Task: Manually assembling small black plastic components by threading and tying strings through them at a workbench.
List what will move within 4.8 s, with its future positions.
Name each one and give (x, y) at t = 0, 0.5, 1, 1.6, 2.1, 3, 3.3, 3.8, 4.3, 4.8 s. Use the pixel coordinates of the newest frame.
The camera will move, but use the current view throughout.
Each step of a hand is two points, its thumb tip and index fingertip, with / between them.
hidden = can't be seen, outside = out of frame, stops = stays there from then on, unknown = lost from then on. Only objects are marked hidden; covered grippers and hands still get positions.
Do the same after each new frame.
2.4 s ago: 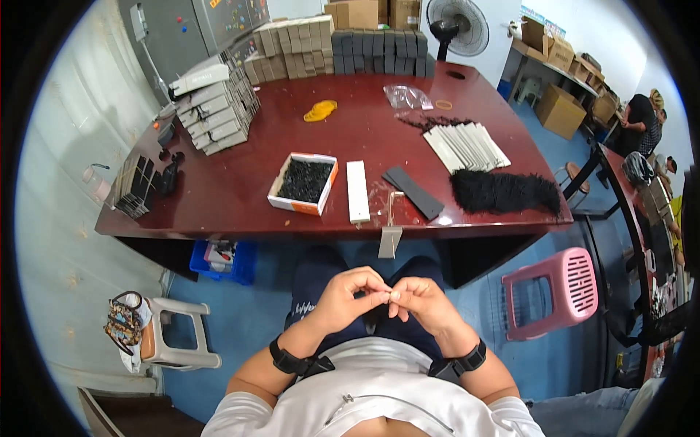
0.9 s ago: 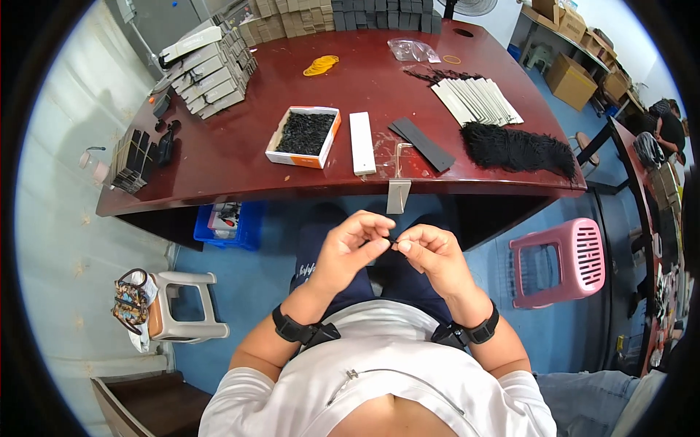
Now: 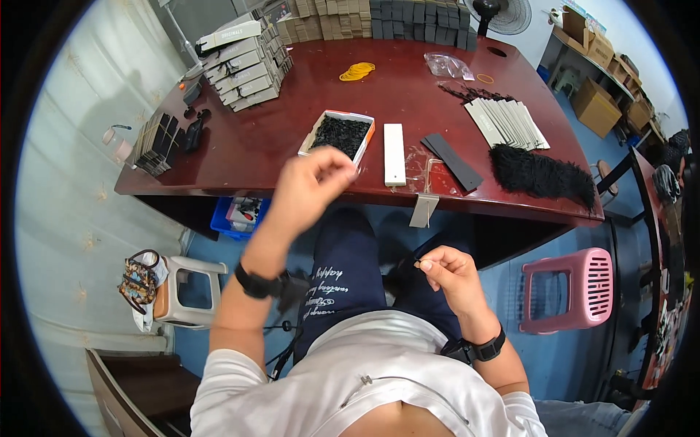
thin black string: (413, 263) (410, 267) (408, 266) (409, 267) (408, 267) (432, 235) (431, 243) (432, 246) (431, 250) (429, 252)
small black plastic fastener: hidden hidden hidden hidden hidden (394, 221) (428, 254) stops
left hand: (351, 175)/(350, 174) (338, 148)/(335, 145) (346, 144)/(342, 139) (339, 137)/(334, 136) (347, 140)/(346, 132) (387, 209)/(388, 215) (424, 257)/(426, 257) (424, 259)/(421, 257) (419, 249)/(413, 248) (421, 253)/(416, 252)
right hand: (424, 262)/(421, 264) (420, 267)/(417, 270) (419, 268)/(416, 271) (419, 267)/(416, 270) (418, 268)/(415, 271) (440, 243)/(435, 244) (437, 246)/(433, 243) (438, 250)/(437, 249) (435, 257)/(440, 255) (434, 258)/(440, 257)

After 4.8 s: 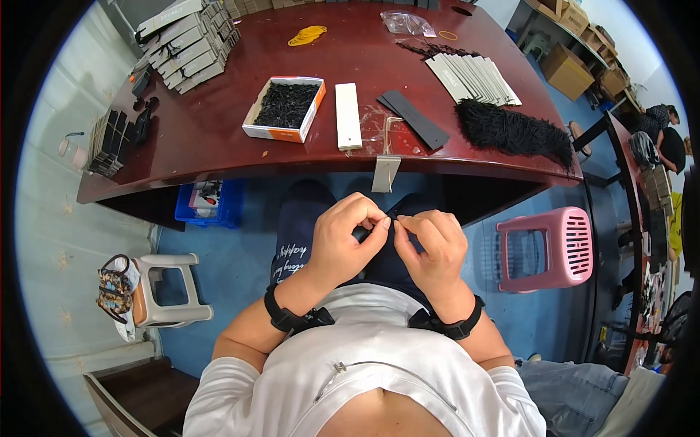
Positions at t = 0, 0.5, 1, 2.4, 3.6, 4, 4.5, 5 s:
thin black string: (394, 220) (392, 221) (395, 223) (376, 241) (366, 222) (365, 218) (353, 220) (390, 219)
small black plastic fastener: (390, 220) (391, 222) (395, 225) hidden (384, 234) (382, 234) (387, 230) (392, 227)
left hand: (385, 222)/(379, 221) (385, 226)/(379, 224) (385, 229)/(387, 220) (386, 254)/(388, 250) (378, 238)/(362, 234) (377, 238)/(365, 235) (368, 233)/(363, 227) (384, 244)/(384, 230)
right hand: (400, 225)/(406, 224) (399, 227)/(404, 225) (400, 225)/(399, 219) (385, 238)/(390, 227) (388, 243)/(392, 235) (386, 239)/(386, 237) (395, 234)/(397, 232) (389, 232)/(388, 223)

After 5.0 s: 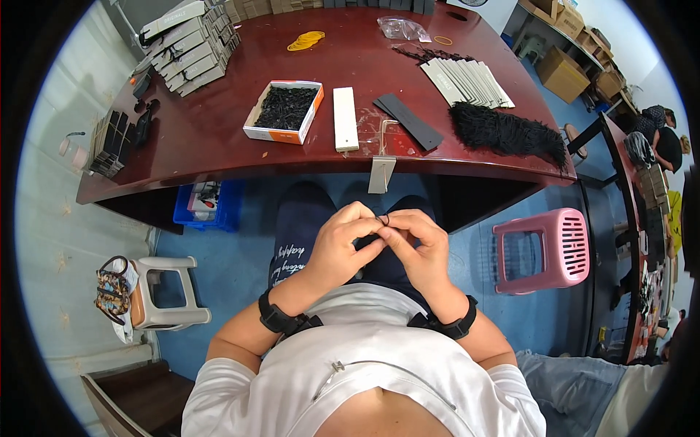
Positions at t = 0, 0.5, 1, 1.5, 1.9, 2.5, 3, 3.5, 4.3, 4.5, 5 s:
thin black string: (385, 219) (390, 222) (395, 198) (396, 209) (392, 213) (391, 215) (408, 223) (398, 237) (399, 214) (403, 219) (393, 221)
white paper hang tag: (382, 176) (382, 176) (382, 176) (385, 175) (390, 176) (386, 175) (385, 192) (396, 242) (381, 239) (408, 253) (391, 264)
small black plastic fastener: (387, 226) (392, 222) (404, 207) (410, 238) (400, 245) (398, 246) (428, 248) (405, 260) hidden hidden hidden
left hand: (380, 242)/(380, 229) (380, 231)/(382, 219) (375, 182)/(382, 184) (372, 175)/(379, 159) (373, 179)/(379, 163) (372, 185)/(382, 169) (378, 198)/(383, 188) (387, 194)/(389, 206) (385, 204)/(402, 197) (398, 223)/(412, 212) (385, 212)/(394, 208)
right hand: (384, 230)/(384, 221) (392, 227)/(391, 224) (407, 210)/(405, 210) (415, 243)/(415, 237) (405, 250)/(405, 244) (402, 252)/(402, 246) (425, 253)/(429, 248) (409, 265)/(413, 260) (425, 226)/(420, 217) (418, 228)/(412, 215) (393, 262)/(381, 246)

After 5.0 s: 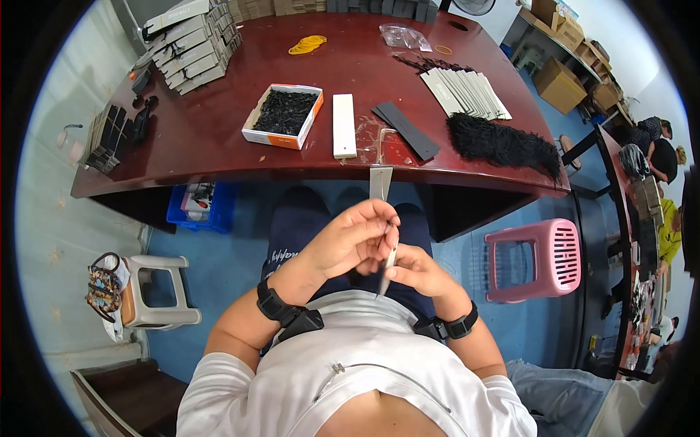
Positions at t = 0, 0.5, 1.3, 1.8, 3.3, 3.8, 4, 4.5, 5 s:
thin black string: (389, 229) (380, 231) (422, 55) (424, 64) hidden hidden hidden hidden hidden
white paper hang tag: (387, 272) (404, 267) (444, 73) (443, 90) stops
thin black string: hidden hidden hidden hidden (491, 151) (489, 141) (479, 132) (434, 114) (420, 136)
left hand: (382, 220)/(392, 217) (348, 190)/(356, 182) (323, 211)/(335, 206) (318, 208)/(329, 204) (490, 160)/(498, 146) (486, 139)/(489, 138) (470, 117)/(475, 114) (373, 102)/(387, 92) (273, 124)/(285, 115)
right hand: (389, 270)/(377, 253) (403, 265)/(400, 267) (443, 74)/(448, 68) (441, 89)/(457, 90) (494, 154)/(495, 158) (492, 135)/(487, 137) (483, 140)/(481, 136) (478, 131)/(480, 127) (502, 158)/(503, 156)

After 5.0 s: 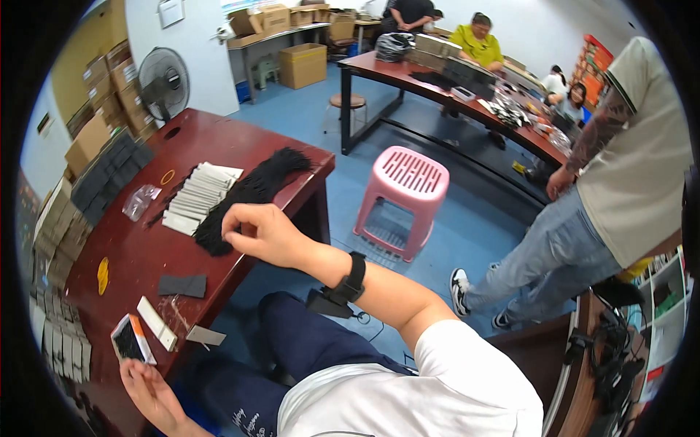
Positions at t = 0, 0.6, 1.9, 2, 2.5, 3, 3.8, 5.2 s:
thin black string: (178, 295) (231, 331) (245, 356) (244, 356) (246, 359) (239, 358) (234, 360) (248, 365)
left hand: (127, 369)/(127, 357) (181, 391)/(186, 382) (243, 363)/(249, 356) (243, 363)/(248, 356) (247, 365)/(252, 363) (238, 364)/(240, 360) (237, 365)/(237, 360) (132, 342)/(129, 341)
right hand: (232, 237)/(232, 235) (276, 284)/(282, 299) (245, 357)/(224, 328) (244, 357)/(224, 329) (243, 360)/(227, 336) (245, 359)/(244, 358) (238, 360)/(235, 357) (251, 361)/(252, 362)

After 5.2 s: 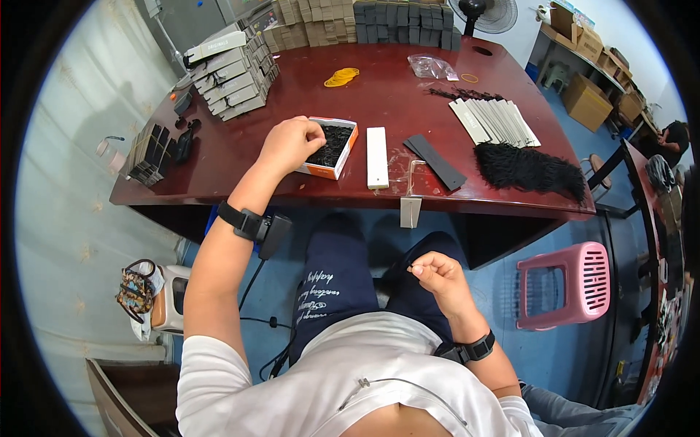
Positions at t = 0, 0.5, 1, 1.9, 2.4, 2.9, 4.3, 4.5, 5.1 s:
thin black string: (407, 268) (410, 263) (426, 250) (422, 255) (420, 254) (418, 251) (414, 264) (413, 258) (405, 259)
small black plastic fastener: hidden (320, 130) (422, 253) (420, 252) (419, 252) (418, 253) (415, 264) (412, 263) (409, 269)
left hand: (319, 144)/(317, 141) (320, 139)/(318, 141) (415, 257)/(413, 256) (414, 253)/(411, 252) (414, 254)/(409, 253) (414, 259)/(407, 258) (411, 256)/(415, 258) (406, 256)/(411, 256) (408, 273)/(410, 271)
right hand: (414, 268)/(412, 269) (421, 264)/(418, 265) (435, 252)/(430, 250) (430, 253)/(426, 255) (430, 252)/(427, 256) (425, 254)/(422, 254) (418, 268)/(414, 263) (416, 271)/(414, 265) (426, 264)/(426, 251)

